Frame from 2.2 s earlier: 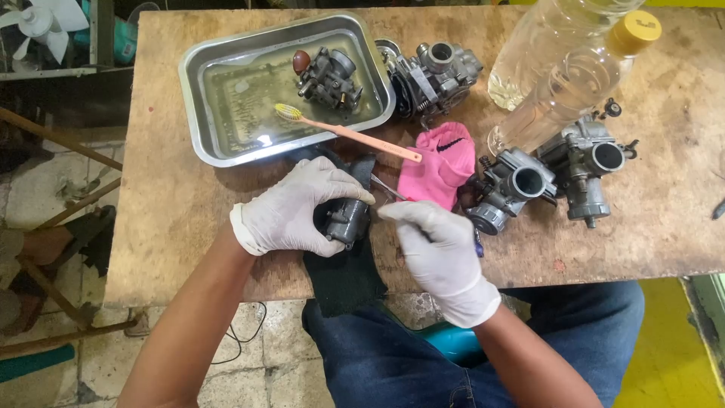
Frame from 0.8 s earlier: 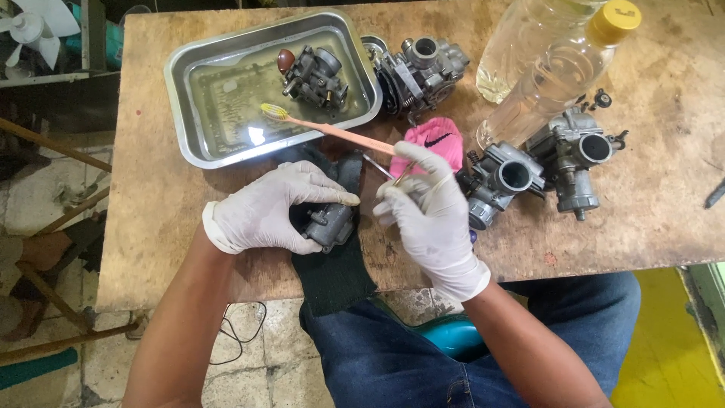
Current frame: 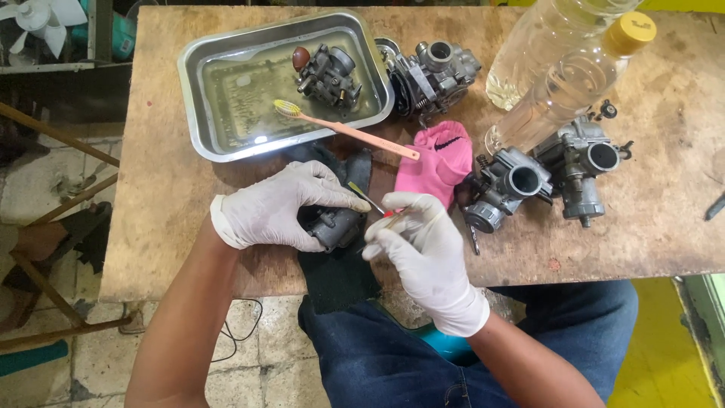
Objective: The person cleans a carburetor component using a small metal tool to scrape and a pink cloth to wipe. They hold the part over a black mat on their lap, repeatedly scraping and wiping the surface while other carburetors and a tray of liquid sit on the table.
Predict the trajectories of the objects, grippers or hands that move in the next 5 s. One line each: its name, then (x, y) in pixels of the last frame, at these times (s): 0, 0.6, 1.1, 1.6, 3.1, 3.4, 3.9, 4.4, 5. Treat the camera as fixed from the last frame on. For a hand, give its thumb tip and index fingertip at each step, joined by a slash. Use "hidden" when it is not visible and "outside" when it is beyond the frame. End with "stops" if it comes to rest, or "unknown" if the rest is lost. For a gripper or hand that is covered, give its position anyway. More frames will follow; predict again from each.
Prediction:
screwdriver with purple and red handle: (392, 214) (397, 198) (413, 187) (420, 196) (608, 205) stops
small thin metal scraping tool: (394, 222) (408, 198) hidden hidden hidden hidden (398, 210) (401, 195) (397, 188)
right hand: (376, 233)/(391, 202) (389, 208)/(398, 191) (389, 212)/(398, 200) (403, 239)/(427, 226) (679, 241)/(670, 222) (483, 256)/(462, 238) (386, 215)/(379, 205) (380, 203)/(387, 185) (382, 189)/(384, 181)

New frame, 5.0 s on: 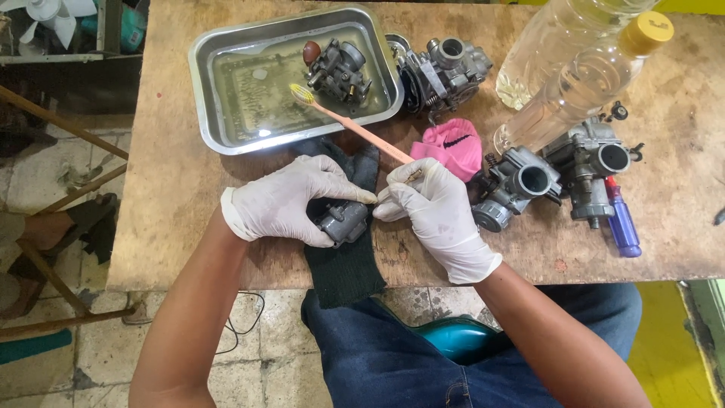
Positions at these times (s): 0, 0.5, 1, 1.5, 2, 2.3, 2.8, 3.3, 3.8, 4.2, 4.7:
small thin metal scraping tool: (404, 185) (404, 186) (406, 188) (403, 182) (406, 186) (403, 189) (395, 215) (389, 231) (383, 233) (381, 235) (379, 243)
left hand: (334, 254)/(374, 199) (335, 254)/(375, 197) (335, 255)/(375, 197) (335, 250)/(374, 196) (339, 247)/(376, 193) (336, 249)/(375, 193) (338, 249)/(374, 193) (339, 250)/(375, 194) (340, 250)/(375, 194) (341, 250)/(375, 195) (349, 253)/(368, 194)
right hand: (389, 185)/(391, 178) (387, 188)/(390, 180) (387, 191)/(391, 185) (380, 185)/(381, 178) (383, 187)/(387, 183) (383, 189)/(387, 184) (379, 218)/(379, 210) (380, 226)/(379, 228) (368, 228)/(369, 228) (369, 229)/(368, 226) (388, 246)/(392, 248)

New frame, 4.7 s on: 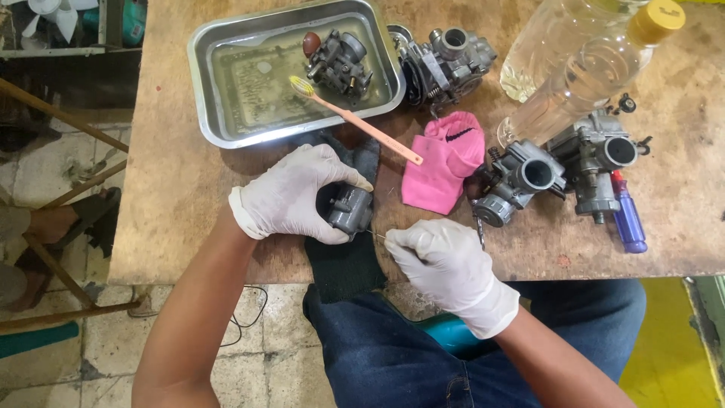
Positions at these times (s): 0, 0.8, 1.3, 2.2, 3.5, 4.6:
left hand: (350, 246)/(369, 187) (359, 258)/(360, 190) stops
right hand: (390, 240)/(393, 241) (397, 243)/(390, 235) (391, 245)/(385, 238) (389, 246)/(382, 243) (392, 240)/(383, 236) (391, 242)/(379, 238)

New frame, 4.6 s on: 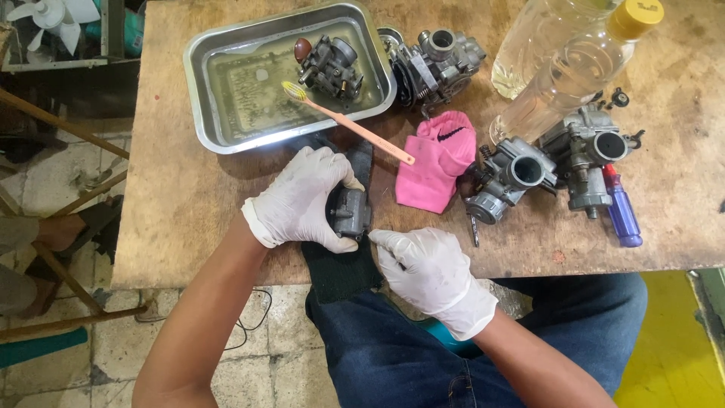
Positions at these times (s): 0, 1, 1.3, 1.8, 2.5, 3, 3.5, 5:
small thin metal scraping tool: (369, 233) hidden hidden (396, 236) (423, 215) hidden hidden (404, 205)
pink sock cloth with black logo: (435, 161) (414, 181) (406, 184) (412, 183) (416, 178) (416, 176) stops
right hand: (386, 242)/(373, 238) (392, 235)/(385, 222) (376, 244)/(367, 229) (391, 238)/(383, 224) (408, 217)/(405, 203) (396, 216)/(389, 202) (380, 216)/(379, 207) (390, 211)/(388, 202)

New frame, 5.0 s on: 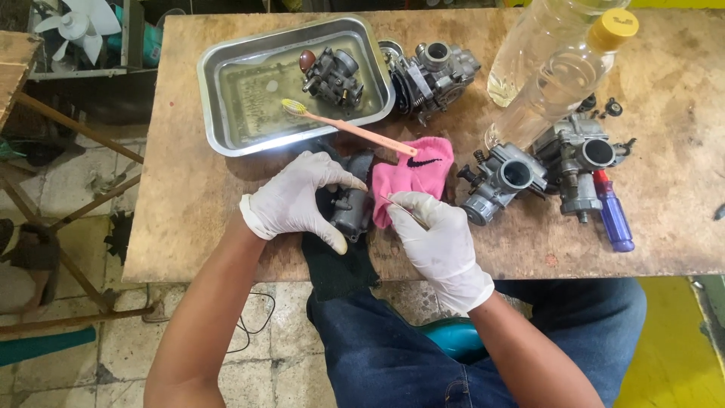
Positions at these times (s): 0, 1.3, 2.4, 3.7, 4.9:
grey metal carburetor float bowl: (351, 213) (343, 215) (349, 215) (339, 211) (347, 197)
small thin metal scraping tool: (401, 207) hidden hidden hidden (409, 227)
pink sock cloth with black logo: (411, 176) (398, 177) (406, 165) (395, 179) (405, 179)
left hand: (350, 256)/(366, 189) (352, 259)/(350, 195) (354, 259)/(352, 195) (356, 255)/(349, 195) (348, 227)/(361, 171)
right hand: (388, 213)/(386, 205) (365, 224)/(357, 208) (365, 188)/(363, 178) (363, 230)/(345, 215) (398, 225)/(387, 199)

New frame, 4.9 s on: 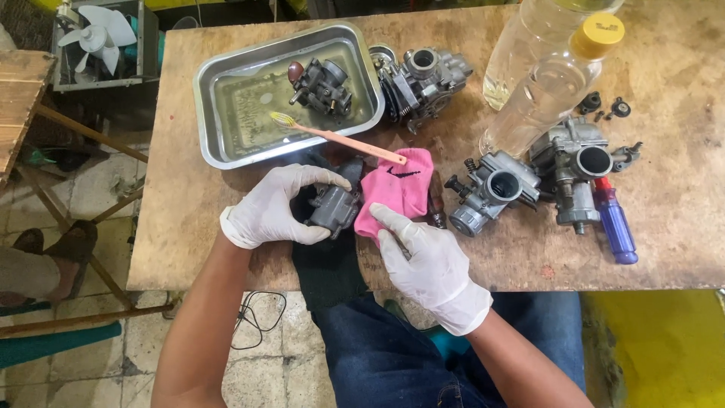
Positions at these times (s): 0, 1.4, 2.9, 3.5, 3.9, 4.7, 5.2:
grey metal carburetor float bowl: (334, 210) (336, 232) (325, 249) (326, 247) (325, 253) (330, 253) (320, 249)
left hand: (334, 240)/(348, 184) (320, 257)/(358, 216) (302, 241)/(322, 246) (320, 268)/(338, 237) (313, 274)/(329, 247) (337, 277)/(349, 226) (320, 278)/(320, 191)
right hand: (386, 237)/(375, 211) (388, 238)/(376, 231) (389, 240)/(378, 231) (385, 244)/(375, 238) (385, 245)/(377, 239) (384, 244)/(374, 233) (383, 244)/(376, 233)

